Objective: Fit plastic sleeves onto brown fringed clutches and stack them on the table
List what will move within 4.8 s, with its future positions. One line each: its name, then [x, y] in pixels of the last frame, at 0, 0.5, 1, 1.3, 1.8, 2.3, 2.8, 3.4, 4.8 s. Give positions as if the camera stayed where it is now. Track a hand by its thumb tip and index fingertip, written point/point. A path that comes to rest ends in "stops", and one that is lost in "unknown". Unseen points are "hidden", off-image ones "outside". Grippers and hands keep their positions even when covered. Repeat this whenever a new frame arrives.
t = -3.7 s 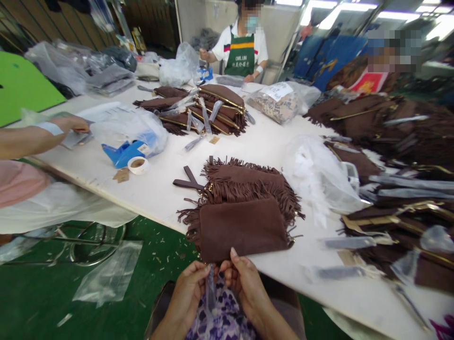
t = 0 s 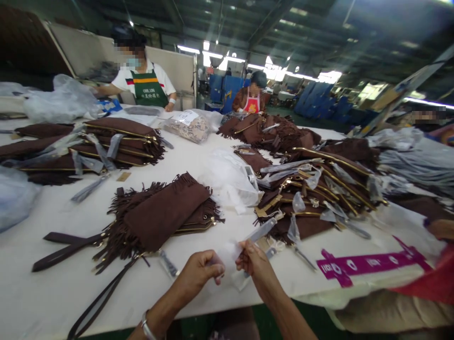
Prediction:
long clear plastic sleeve: [228, 257] [188, 305] outside outside outside outside outside outside outside
left hand: [223, 269]/[224, 275] [178, 324]/[175, 324] outside outside outside outside outside outside outside
right hand: [246, 244]/[237, 252] [209, 271]/[210, 280] [161, 305]/[170, 321] [157, 309]/[161, 317] [142, 317]/[154, 327] [133, 318]/[142, 332] outside [90, 310]/[79, 311] [87, 320]/[96, 321]

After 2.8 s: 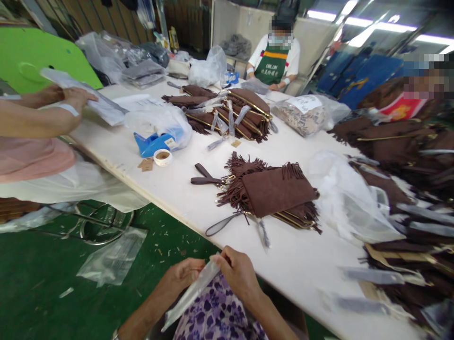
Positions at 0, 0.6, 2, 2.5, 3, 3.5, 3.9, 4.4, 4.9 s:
brown fringed clutch: [277, 189] [277, 189] [279, 190] [278, 192] [269, 202] [268, 205] [269, 205] [267, 207] [265, 209]
long clear plastic sleeve: [192, 294] [190, 274] [210, 248] [216, 257] [200, 271] [219, 262] [228, 262] [237, 265] [237, 264]
left hand: [198, 274]/[203, 272] [201, 255]/[198, 267] [211, 245]/[215, 244] [218, 255]/[221, 257] [203, 267]/[202, 273] [222, 257]/[222, 261] [236, 248]/[234, 252] [249, 239]/[246, 239] [250, 236]/[247, 241]
right hand: [217, 257]/[223, 267] [226, 229]/[219, 225] [231, 236]/[231, 240] [223, 250]/[225, 253] [244, 235]/[241, 236] [242, 235]/[242, 238] [243, 236]/[244, 239] [246, 242]/[243, 237] [268, 241]/[261, 237]

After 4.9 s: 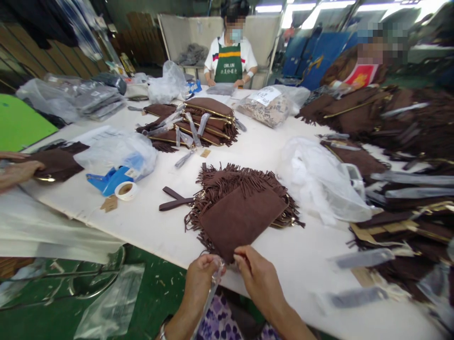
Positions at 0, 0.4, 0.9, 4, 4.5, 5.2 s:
brown fringed clutch: [241, 217] [241, 216] [240, 216] [240, 198] [240, 198] [239, 220]
long clear plastic sleeve: [209, 297] [205, 302] [201, 307] hidden hidden [205, 332]
small white plastic strip: hidden hidden hidden [370, 200] [373, 214] [238, 292]
right hand: [240, 258]/[233, 256] [231, 271]/[224, 267] [230, 272]/[225, 264] [377, 199]/[374, 202] [378, 213]/[373, 216] [273, 285]/[267, 290]

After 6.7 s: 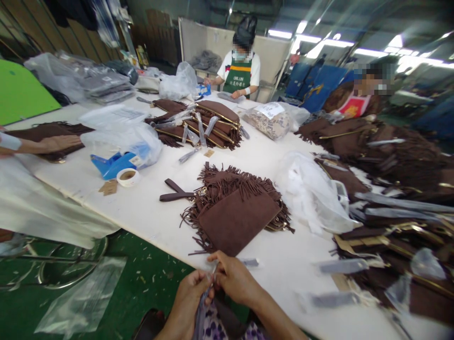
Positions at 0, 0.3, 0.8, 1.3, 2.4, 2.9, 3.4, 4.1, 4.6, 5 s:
long clear plastic sleeve: [201, 312] [202, 313] [201, 315] [208, 312] [203, 305] [209, 307] [212, 307] [211, 312] [212, 313] [204, 313]
left hand: [215, 272]/[212, 285] [213, 271]/[212, 284] [212, 272]/[210, 286] [212, 275]/[211, 287] [211, 274]/[208, 274] [216, 277]/[214, 274] [218, 280]/[216, 275] [222, 280]/[220, 278] [224, 281]/[223, 279] [221, 285]/[220, 289]
right hand: [221, 278]/[209, 266] [221, 278]/[212, 264] [219, 275]/[220, 288] [217, 282]/[217, 289] [215, 277]/[217, 281] [220, 276]/[220, 282] [223, 279]/[223, 285] [222, 276]/[222, 281] [223, 276]/[222, 276] [221, 281]/[222, 277]

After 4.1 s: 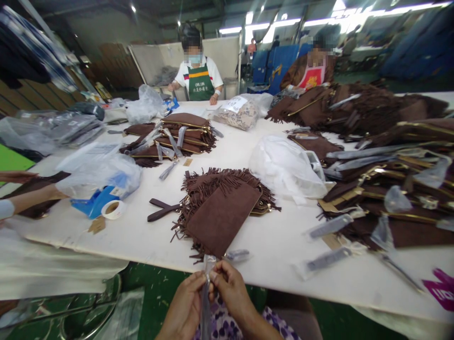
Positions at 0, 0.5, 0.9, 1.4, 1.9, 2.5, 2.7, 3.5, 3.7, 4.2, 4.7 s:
long clear plastic sleeve: [206, 307] [206, 308] [200, 311] [196, 311] [200, 318] [192, 323] [196, 319] [205, 311] [206, 313] [204, 322] [196, 339]
small white plastic strip: [209, 267] [209, 268] [211, 271] [210, 270] [209, 271] [209, 277] stops
left hand: [212, 275]/[211, 274] [213, 276]/[214, 275] [212, 281]/[213, 284] [211, 281]/[213, 283] [211, 281]/[212, 279] [201, 288]/[207, 292] [205, 302]/[210, 302] [212, 283]/[214, 285] [213, 283]/[216, 283] [212, 277]/[215, 284] [199, 291]/[211, 301]
right hand: [212, 272]/[214, 277] [212, 272]/[214, 273] [214, 277]/[216, 273] [212, 273]/[214, 274] [213, 267]/[214, 270] [220, 279]/[217, 279] [220, 277]/[215, 270] [215, 271]/[214, 271] [216, 272]/[213, 267] [223, 267]/[219, 261] [222, 269]/[217, 262]

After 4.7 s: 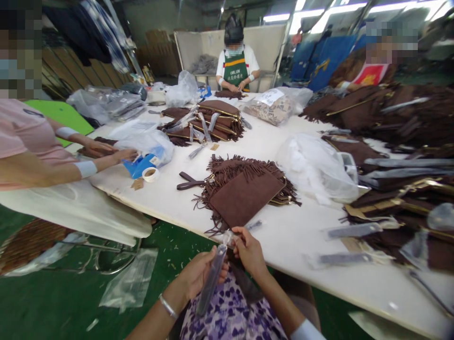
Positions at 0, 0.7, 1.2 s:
left hand: [218, 247]/[226, 258] [211, 266]/[214, 276] unknown
right hand: [238, 237]/[233, 231] [236, 235]/[234, 231] [261, 220]/[261, 218]

